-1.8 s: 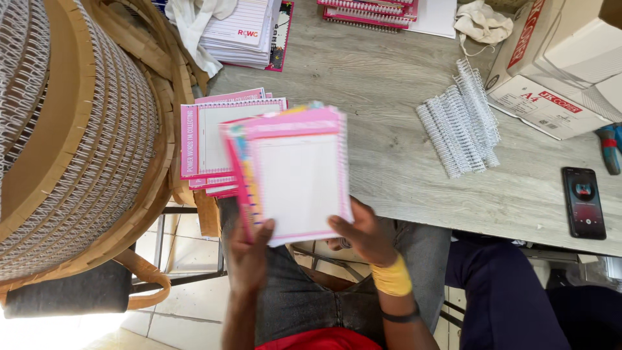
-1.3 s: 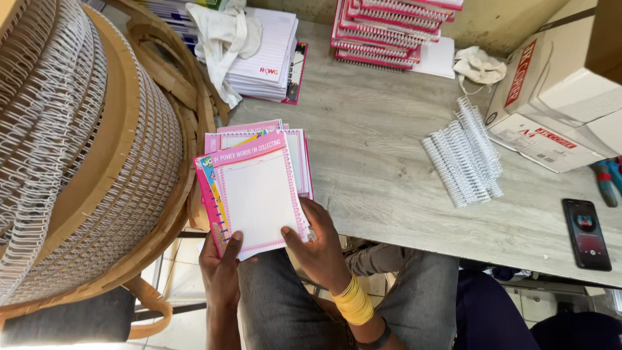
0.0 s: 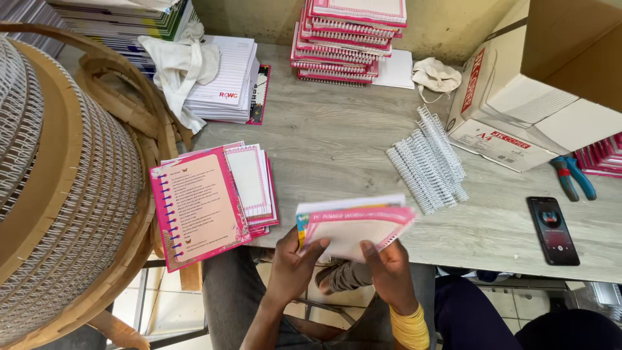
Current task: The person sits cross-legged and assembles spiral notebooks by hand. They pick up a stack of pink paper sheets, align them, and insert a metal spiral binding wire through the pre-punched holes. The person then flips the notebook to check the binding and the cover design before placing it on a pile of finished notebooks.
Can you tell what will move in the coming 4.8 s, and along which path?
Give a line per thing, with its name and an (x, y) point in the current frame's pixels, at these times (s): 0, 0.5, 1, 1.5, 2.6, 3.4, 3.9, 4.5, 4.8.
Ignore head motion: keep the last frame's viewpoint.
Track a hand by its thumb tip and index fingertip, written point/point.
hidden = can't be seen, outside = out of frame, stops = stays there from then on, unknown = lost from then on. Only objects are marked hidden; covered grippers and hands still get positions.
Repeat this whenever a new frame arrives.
stack of pink-bordered punched pages: (355, 229) (357, 227) (375, 275) (333, 274) (356, 233) (355, 225) (357, 220) (331, 236) (331, 236)
small bunch of white spiral wires: (409, 180) (409, 180) (409, 180) (409, 180) (409, 180) (409, 180) (409, 180) (409, 180) (388, 184)
left hand: (327, 244)/(315, 254) (335, 238)/(334, 234) (340, 259)/(314, 234) (310, 291)/(303, 277) (329, 237)/(320, 216) (320, 232)/(321, 224) (326, 223)/(331, 220) (302, 273)/(308, 279) (303, 273)/(307, 279)
right hand: (365, 248)/(361, 242) (363, 243)/(367, 227) (378, 281)/(380, 261) (335, 309)/(326, 298) (392, 248)/(392, 238) (383, 242)/(383, 231) (391, 231)/(392, 215) (406, 204)/(428, 185) (387, 213)/(397, 200)

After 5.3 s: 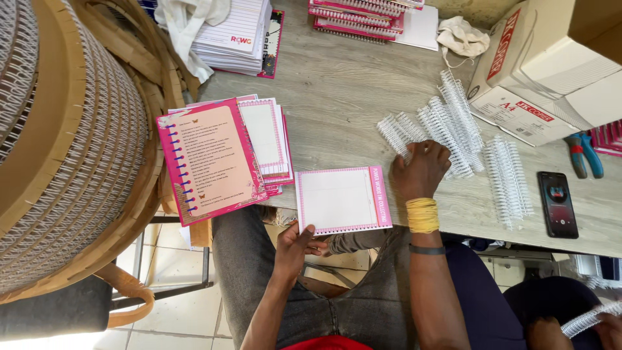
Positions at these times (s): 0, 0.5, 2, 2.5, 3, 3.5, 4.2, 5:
white spiral binding wire: hidden hidden (385, 115) (428, 119) (370, 249) (481, 300) (411, 251) (347, 247)
small bunch of white spiral wires: (400, 136) (391, 139) (348, 117) stops
left hand: (312, 232)/(318, 235) (313, 232)/(319, 235) (313, 232)/(319, 236) (318, 231)/(323, 237) (315, 235)/(315, 233) (312, 230)/(308, 233) (313, 231)/(316, 230) (325, 242)/(324, 233)
right hand: (401, 166)/(412, 158) (387, 168)/(418, 139) (383, 118)/(387, 109) (415, 133)/(404, 120) (350, 253)/(343, 251) (517, 308)/(522, 312) (389, 248)/(385, 242) (327, 240)/(332, 238)

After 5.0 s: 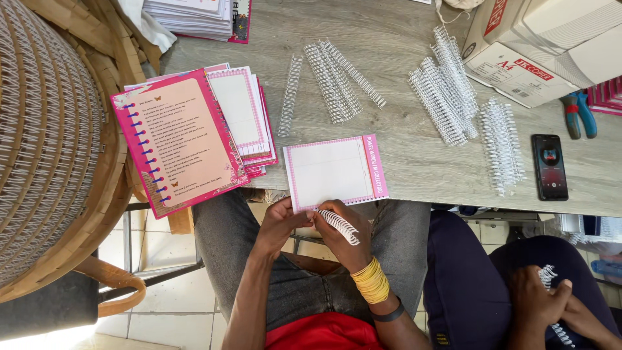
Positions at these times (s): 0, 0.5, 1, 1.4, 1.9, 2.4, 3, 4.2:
stack of pink-bordered punched pages: (335, 173) (341, 174) (346, 171) (354, 170) (360, 170) (374, 175) (370, 173) (441, 224)
white spiral binding wire: (337, 224) (351, 210) (357, 204) (358, 206) (359, 206) (370, 211) (374, 207) (470, 247)
left hand: (314, 218)/(313, 209) (312, 214)/(309, 208) (315, 216)/(313, 218) (309, 212)/(307, 220) (306, 206)/(305, 215) (308, 206)/(305, 216) (319, 213)/(315, 217) (335, 227)/(304, 183)
right hand: (316, 217)/(321, 215) (324, 219)/(326, 225) (319, 215)/(318, 220) (363, 200)/(358, 211) (379, 202)/(373, 212) (377, 194)/(367, 223) (337, 208)/(329, 222) (407, 201)/(405, 216)

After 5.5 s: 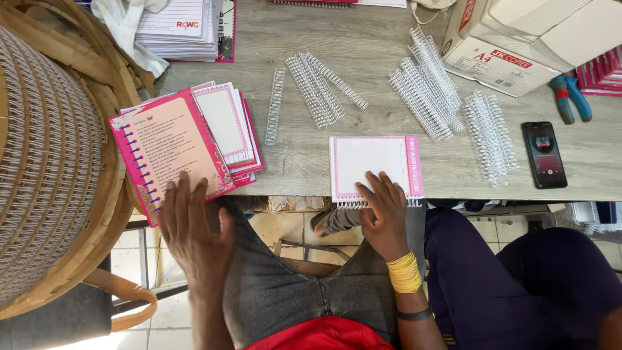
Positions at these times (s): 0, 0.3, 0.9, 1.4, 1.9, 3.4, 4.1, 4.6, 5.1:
stack of pink-bordered punched pages: (375, 168) (382, 158) stops
pink front cover with Girl Power title and letter inside: (172, 156) (177, 164) (350, 192) (375, 188) (376, 187) (383, 189) (298, 218) (319, 219) (349, 222)
cream and pink back cover with butterfly logo and quote inside: hidden (153, 107) (153, 107) (183, 162) (301, 176) (328, 205) (322, 158) (326, 172) (331, 186)
white spiral binding wire: (379, 203) (402, 202) stops
left hand: (221, 213)/(204, 186) (178, 224)/(199, 206) (317, 245)/(328, 239) (195, 210)/(199, 200) (290, 231)/(307, 222) (303, 217)/(302, 205) (290, 227)/(311, 212) (297, 223)/(350, 228) (295, 228)/(310, 225)
right hand: (366, 212)/(358, 190) (359, 219)/(352, 209) (363, 229)/(359, 206) (387, 220)/(384, 202) (386, 214)/(374, 205) (366, 226)/(358, 219) (320, 256)/(314, 234) (349, 233)/(344, 226) (382, 222)/(373, 205)

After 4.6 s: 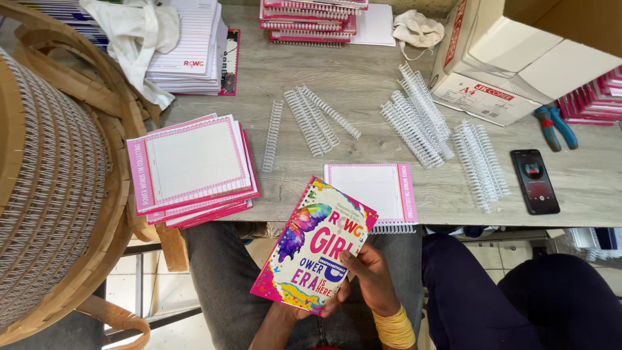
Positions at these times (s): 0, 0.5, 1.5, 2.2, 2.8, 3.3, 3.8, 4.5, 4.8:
pink front cover with Girl Power title and letter inside: (316, 245) (346, 248) (380, 247) (372, 282) (306, 246) (360, 197) (378, 194) (339, 189) (333, 194)
cream and pink back cover with butterfly logo and quote inside: (322, 200) (325, 213) (330, 229) (347, 236) (358, 256) (355, 247) (382, 196) (423, 185) (388, 199)
left hand: (294, 249)/(346, 255) (292, 254)/(307, 251) (285, 250)/(295, 243) (299, 258)/(312, 256) (298, 256)/(297, 259) (344, 252)/(345, 230) (357, 205)/(352, 201) (317, 197)/(323, 197) (308, 203)/(318, 201)
right hand: (345, 260)/(341, 253) (378, 249)/(369, 231) (383, 245)/(377, 227) (384, 243)/(377, 223) (381, 254)/(382, 231) (370, 245)/(377, 221) (387, 204)/(385, 202) (441, 209)/(439, 194) (404, 213)/(402, 205)

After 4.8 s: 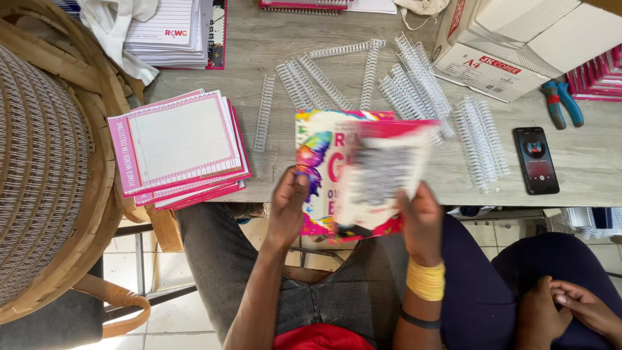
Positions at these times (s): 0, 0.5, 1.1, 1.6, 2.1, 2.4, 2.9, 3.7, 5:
stack of pink-bordered punched pages: (370, 163) (370, 163) (370, 163) (337, 198) (326, 193) (329, 188) (326, 189) (354, 180) (371, 200)
pink front cover with Girl Power title and letter inside: (328, 173) (398, 171) (441, 175) (456, 185) hidden hidden hidden (394, 213) (320, 192)
cream and pink back cover with butterfly logo and quote inside: (385, 178) (398, 175) (443, 190) (460, 202) (441, 205) (424, 207) (401, 203) hidden hidden
white spiral binding wire: (400, 201) (400, 201) (400, 201) (348, 233) (368, 197) (373, 192) (365, 194) (411, 207) (379, 248)
left hand: (302, 182)/(313, 181) (350, 180)/(357, 169) (314, 218)/(317, 238) (317, 246)/(333, 243) (353, 236)/(352, 236) (355, 234)/(357, 236) (354, 236)/(352, 237) (374, 252)/(372, 230) (342, 229)/(324, 214)
right hand: (401, 193)/(399, 185) (398, 185)/(405, 175) (421, 209)/(438, 188) (441, 236)/(458, 204) (443, 243)/(451, 219) (432, 243)/(438, 219) (414, 223)/(412, 220) (398, 225)/(396, 208) (380, 238)/(374, 245)

